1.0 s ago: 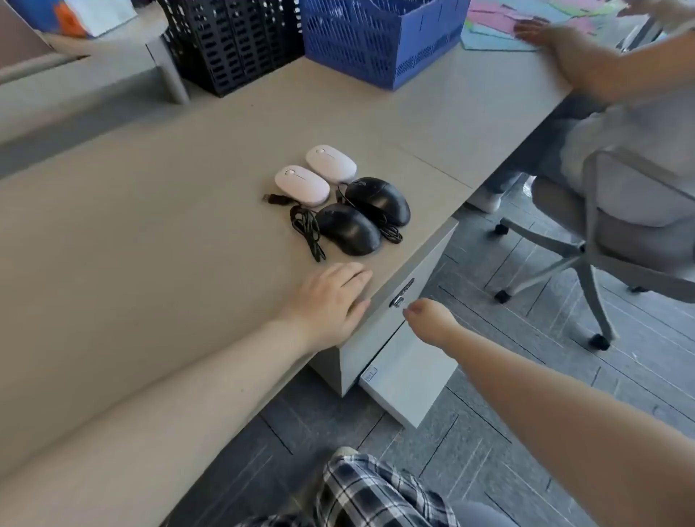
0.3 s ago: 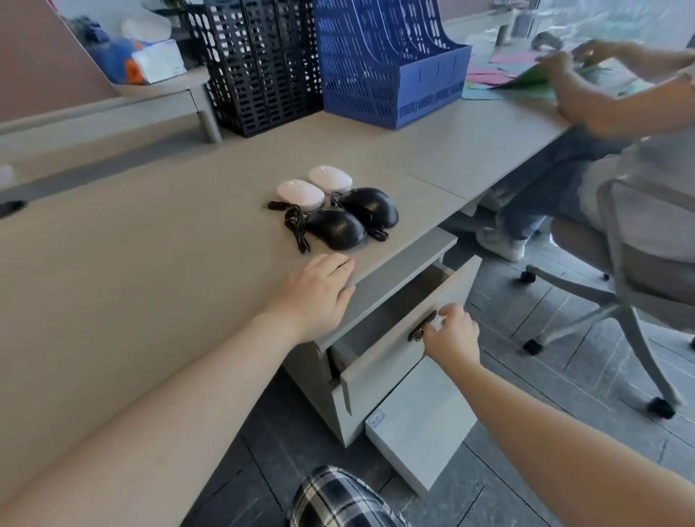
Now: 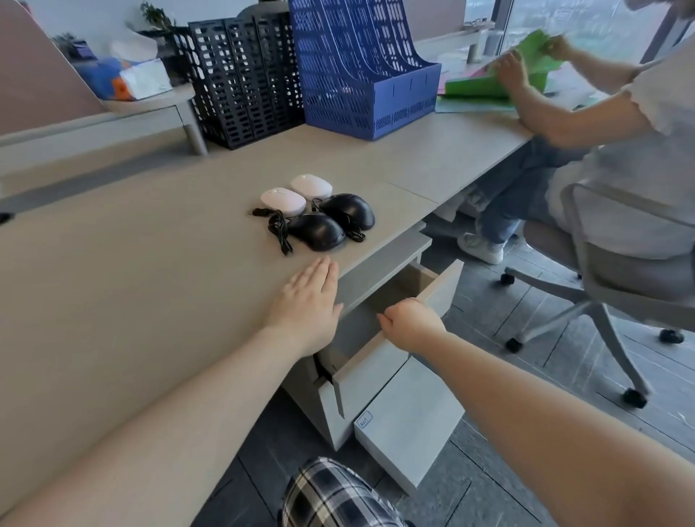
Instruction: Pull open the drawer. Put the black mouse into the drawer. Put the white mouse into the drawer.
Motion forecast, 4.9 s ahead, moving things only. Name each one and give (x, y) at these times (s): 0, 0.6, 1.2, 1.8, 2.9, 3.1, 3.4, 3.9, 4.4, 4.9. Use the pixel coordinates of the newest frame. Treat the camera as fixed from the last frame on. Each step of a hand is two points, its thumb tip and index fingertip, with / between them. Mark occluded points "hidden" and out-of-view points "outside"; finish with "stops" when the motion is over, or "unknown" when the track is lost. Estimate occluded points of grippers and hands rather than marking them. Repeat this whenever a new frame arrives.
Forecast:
light wooden drawer: (386, 331) (425, 374) (445, 386) stops
black wired mouse: (316, 230) (316, 230) (316, 230) (312, 227) (386, 333) (381, 336) (371, 343) (366, 336) (373, 342) (373, 342)
black wired mouse: (349, 212) (349, 212) (349, 212) (340, 211) (437, 319) (424, 327) (405, 320) (395, 318) (401, 319) (401, 319)
left hand: (342, 295)/(332, 254) (348, 312)/(337, 269) (343, 276)/(324, 240) (337, 241)/(321, 211) (402, 349)/(408, 326) (398, 353)/(401, 332) (387, 355)/(386, 331) (393, 352)/(380, 319) (398, 281)/(387, 286) (310, 219)/(272, 195)
right hand: (380, 312)/(393, 333) (469, 365)/(486, 382) (426, 294)/(436, 314) (337, 226)/(336, 191) (435, 332)/(434, 304) (424, 337)/(422, 313) (406, 336)/(403, 308) (397, 337)/(397, 306) (398, 264)/(406, 277) (323, 202)/(327, 181)

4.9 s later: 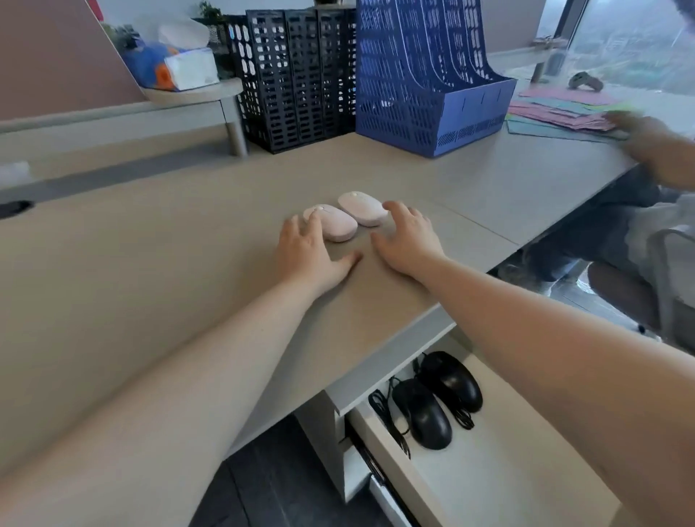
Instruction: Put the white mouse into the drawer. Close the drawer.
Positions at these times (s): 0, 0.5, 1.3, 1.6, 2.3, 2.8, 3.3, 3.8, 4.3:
light wooden drawer: (500, 456) (500, 456) (500, 456) (500, 456) (500, 456) (500, 456) (500, 456) (469, 438) (426, 384)
white wireless mouse: (331, 223) (343, 231) (485, 437) (496, 488) (499, 498) (503, 503) (498, 513) stops
white wireless mouse: (363, 209) (367, 212) (529, 400) (517, 442) (512, 458) (528, 472) (540, 493) stops
left hand: (361, 249)/(318, 214) (371, 241)/(327, 203) (521, 469)/(466, 377) (527, 526)/(482, 421) (516, 525)/(478, 434) (520, 510)/(481, 437) (500, 414)/(485, 383) (451, 304)/(418, 254) (391, 268)/(366, 245)
right hand: (378, 230)/(385, 203) (367, 220)/(376, 201) (527, 420)/(516, 370) (517, 457)/(506, 409) (504, 491)/(490, 417) (517, 458)/(509, 420) (659, 478)/(642, 434) (596, 432)/(635, 417) (515, 378)/(498, 359)

